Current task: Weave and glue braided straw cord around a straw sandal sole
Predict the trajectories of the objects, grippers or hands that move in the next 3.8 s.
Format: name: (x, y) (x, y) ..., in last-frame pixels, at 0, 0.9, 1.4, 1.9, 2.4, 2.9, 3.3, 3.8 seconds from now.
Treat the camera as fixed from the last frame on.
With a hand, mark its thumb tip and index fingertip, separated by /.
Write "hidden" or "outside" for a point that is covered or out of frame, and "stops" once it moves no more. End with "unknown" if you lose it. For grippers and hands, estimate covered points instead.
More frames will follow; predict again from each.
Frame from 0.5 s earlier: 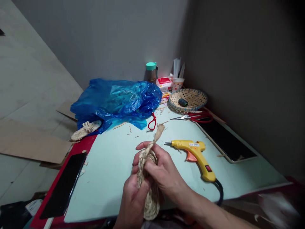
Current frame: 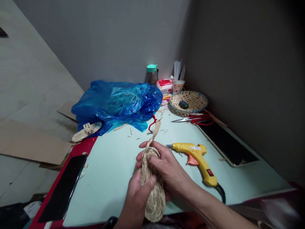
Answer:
woven straw sandal sole with braided cord tail: (153, 183) (149, 171) (158, 152) (169, 145) (157, 159) (156, 157) (157, 157) (150, 144)
left hand: (156, 171)/(153, 157) (152, 168)/(149, 157) (148, 167)/(146, 151) (88, 151)/(89, 149) (149, 145)/(148, 148) (154, 145)/(152, 148) (153, 144)/(152, 147) (141, 136)/(139, 136)
right hand: (145, 156)/(142, 147) (153, 147)/(142, 148) (156, 142)/(151, 135) (165, 137)/(156, 133) (158, 157)/(158, 159) (156, 152)/(161, 161) (158, 151)/(152, 145) (187, 107)/(183, 118)

